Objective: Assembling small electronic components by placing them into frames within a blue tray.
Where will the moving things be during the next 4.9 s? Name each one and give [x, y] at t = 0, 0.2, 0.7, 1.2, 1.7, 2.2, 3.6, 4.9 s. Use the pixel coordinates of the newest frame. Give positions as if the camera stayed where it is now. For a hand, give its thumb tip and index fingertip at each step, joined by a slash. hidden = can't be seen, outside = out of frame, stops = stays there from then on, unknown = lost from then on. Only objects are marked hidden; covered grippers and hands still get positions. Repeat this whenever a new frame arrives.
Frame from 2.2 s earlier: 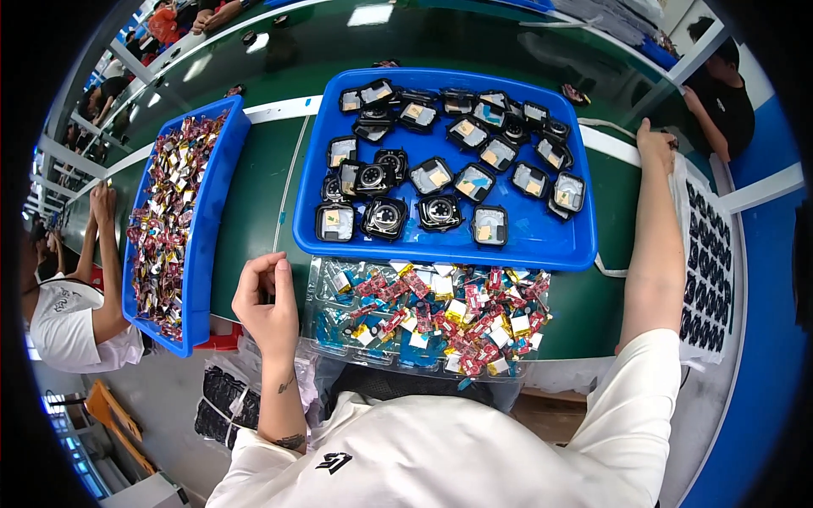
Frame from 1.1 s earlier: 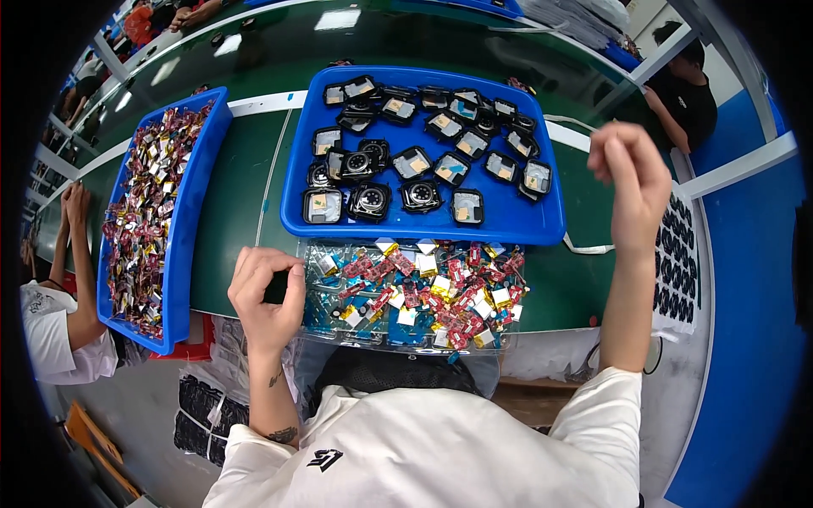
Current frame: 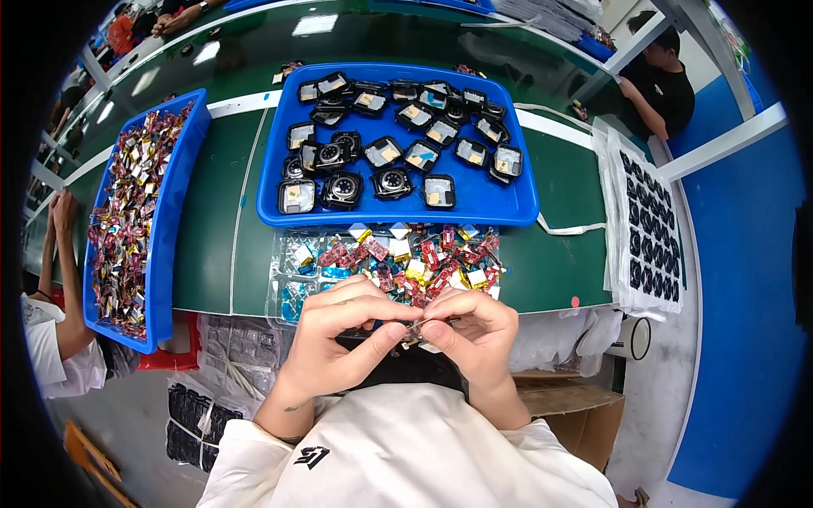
black watch case: [438, 192] [438, 192] [438, 192] [438, 192] [438, 192] [438, 192] [419, 272] [436, 284]
red circuit board with battery: [414, 330] [421, 330] [425, 321] [422, 322] [409, 333] [401, 327] [373, 294] [415, 293]
left hand: [403, 326]/[415, 311] [407, 329]/[415, 316] [412, 331]/[413, 314] [417, 331]/[418, 319] [418, 339]/[417, 329] [418, 334]/[417, 321] [404, 292]/[399, 284] [416, 302]/[414, 289]
right hand: [421, 326]/[428, 314] [430, 326]/[437, 310] [426, 320]/[435, 305] [440, 317]/[452, 305] [447, 327]/[445, 324] [449, 287]/[455, 279] [426, 285]/[418, 244] [441, 287]/[440, 261]

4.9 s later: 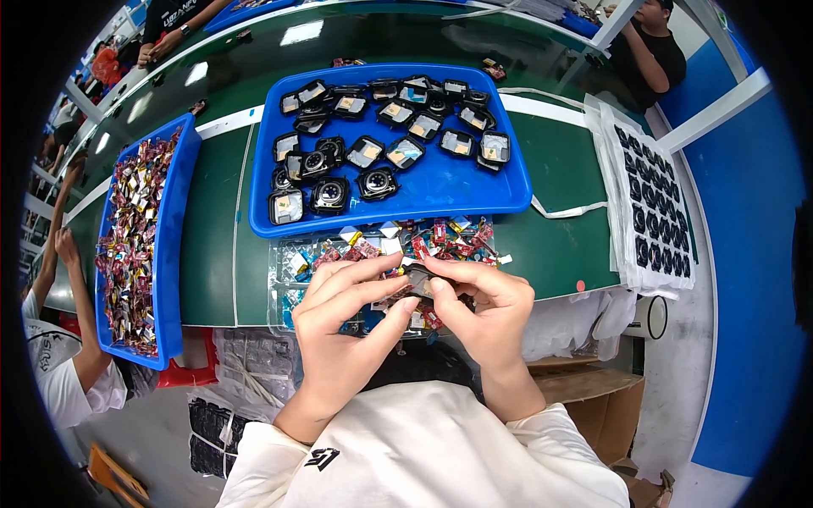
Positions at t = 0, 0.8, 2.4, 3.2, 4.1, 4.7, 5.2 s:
black watch case: [422, 281] [422, 304] [573, 91] [534, 79] stops
red circuit board with battery: [406, 291] [407, 307] hidden hidden [480, 62] stops
red circuit board with battery: hidden hidden hidden hidden [383, 315] [361, 278] [370, 306]
left hand: [409, 300]/[404, 288] [396, 308]/[385, 291] [234, 250]/[240, 240] [306, 269]/[301, 253] [374, 331]/[367, 321] [364, 292]/[352, 237] [384, 314]/[373, 272]
right hand: [434, 283]/[430, 257] [419, 306]/[422, 282] [544, 92]/[571, 88] [513, 197]/[508, 182] [397, 309]/[394, 305] [386, 341]/[388, 313] [404, 307]/[405, 291]

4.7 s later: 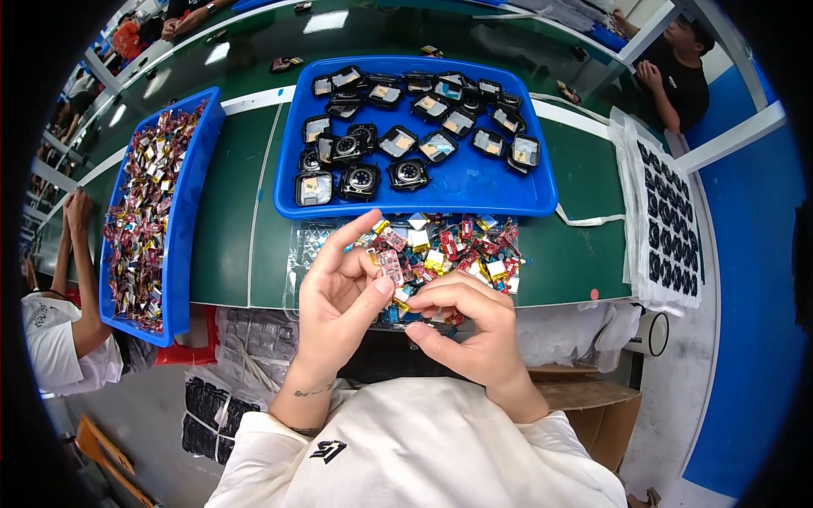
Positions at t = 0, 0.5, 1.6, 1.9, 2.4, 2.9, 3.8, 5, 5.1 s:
black watch case: [525, 151] [525, 151] [525, 151] [525, 151] [525, 151] [505, 212] [443, 268] [454, 263] [459, 265]
red circuit board with battery: [390, 267] [399, 295] [414, 332] [404, 329] [352, 293] [351, 292] [410, 266] [433, 265] [442, 270]
left hand: [393, 280]/[384, 225] [410, 304]/[403, 262] [426, 347]/[421, 332] [428, 348]/[424, 335] [397, 302]/[391, 295] [403, 300]/[397, 293] [425, 272]/[425, 264] [415, 282]/[408, 272] [418, 288]/[411, 282]
right hand: [410, 332]/[415, 303] [431, 300]/[434, 283] [433, 344]/[440, 337] [429, 348]/[440, 340] [520, 180]/[534, 150] [493, 213]/[492, 188] [438, 282]/[428, 248] [451, 265]/[448, 244] [451, 267]/[450, 246]

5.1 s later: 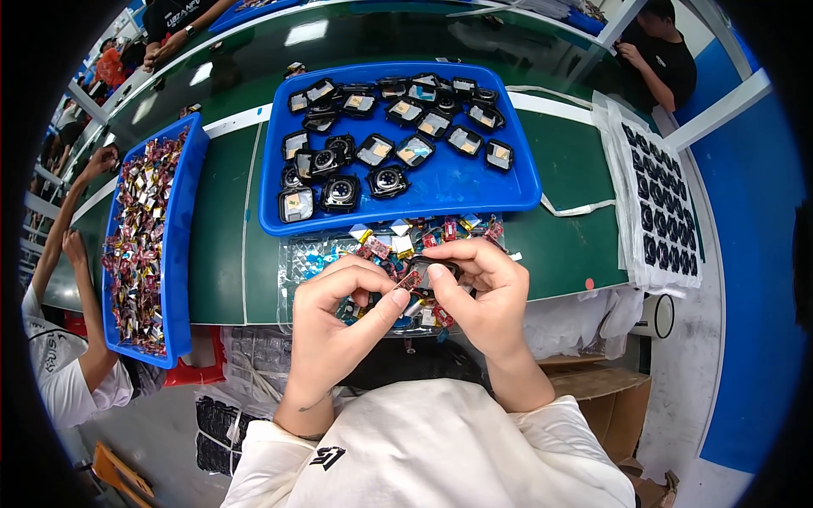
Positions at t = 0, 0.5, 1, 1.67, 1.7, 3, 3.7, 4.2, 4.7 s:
black watch case: [434, 271] [429, 282] [408, 292] [556, 74] [552, 76] [520, 75] stops
red circuit board with battery: [409, 279] [414, 284] [398, 288] [549, 68] [546, 70] [511, 72] stops
red circuit board with battery: hidden hidden hidden hidden hidden [397, 254] [420, 242] [407, 300] [386, 277]
left hand: [401, 295]/[394, 290] [399, 291]/[394, 288] [398, 299]/[383, 284] [303, 255]/[303, 250] [312, 259]/[312, 253] [376, 279]/[365, 257] [394, 267]/[378, 228] [396, 301]/[385, 290] [393, 285]/[385, 267]
right hand: [433, 271]/[429, 250] [419, 284]/[430, 263] [423, 315]/[416, 289] [546, 76]/[560, 70] [544, 77]/[559, 71] [416, 257]/[422, 247] [436, 245]/[436, 234] [426, 300]/[405, 291] [422, 276]/[411, 263]

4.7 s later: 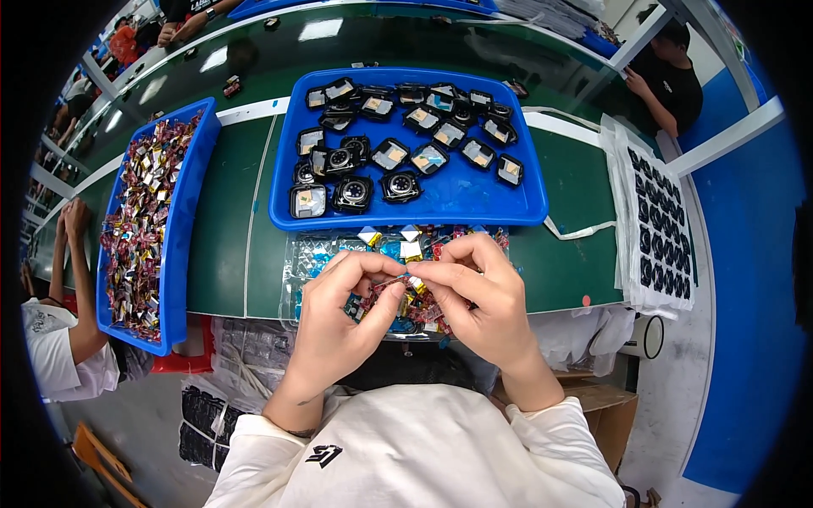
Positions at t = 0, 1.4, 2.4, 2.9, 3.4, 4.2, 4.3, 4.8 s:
black watch case: [509, 170] [509, 170] [427, 267] [421, 267] [443, 267] [429, 274] [426, 274] [420, 282]
red circuit board with battery: [396, 279] [382, 320] [379, 287] [380, 291] [426, 280] [424, 280] [422, 276] [417, 288]
left hand: [402, 288]/[396, 269] [404, 320]/[402, 315] [415, 277]/[413, 270] [418, 278]/[414, 268] [417, 293]/[411, 282] [412, 280]/[399, 275] [409, 282]/[395, 271] [413, 291]/[401, 272]
right hand: [431, 281]/[422, 267] [478, 233]/[469, 189] [432, 282]/[427, 247] [432, 279]/[429, 253] [449, 268]/[454, 248] [441, 285]/[440, 259] [444, 285]/[440, 255] [431, 293]/[436, 261]

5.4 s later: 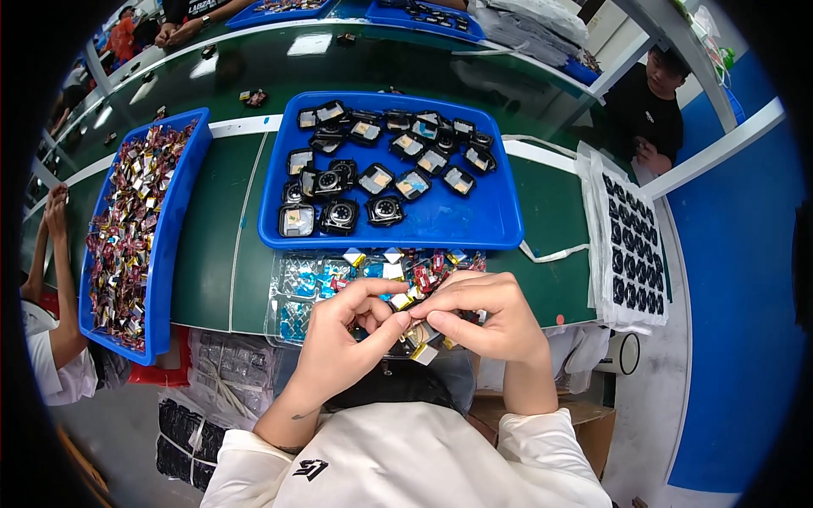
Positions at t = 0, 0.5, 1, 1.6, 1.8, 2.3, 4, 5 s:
black watch case: [414, 333] [525, 117] [529, 129] [520, 136] [520, 136] [520, 136] hidden hidden
red circuit board with battery: [418, 339] [517, 110] [522, 124] [513, 132] [513, 132] [513, 132] hidden hidden
red circuit board with battery: hidden hidden hidden [349, 306] [362, 301] [406, 343] [382, 331] [362, 356]
left hand: [404, 317]/[401, 292] [384, 313]/[381, 282] [369, 299]/[366, 284] [353, 316]/[344, 289] [370, 315]/[366, 289] [392, 368]/[404, 334] [372, 333]/[365, 326] [362, 356]/[354, 346]
right hand: [437, 318]/[422, 309] [527, 120]/[532, 111] [527, 127]/[537, 124] [505, 240]/[497, 228] [449, 328]/[445, 309] [412, 344]/[414, 323] [402, 345]/[407, 342] [461, 181]/[472, 170]

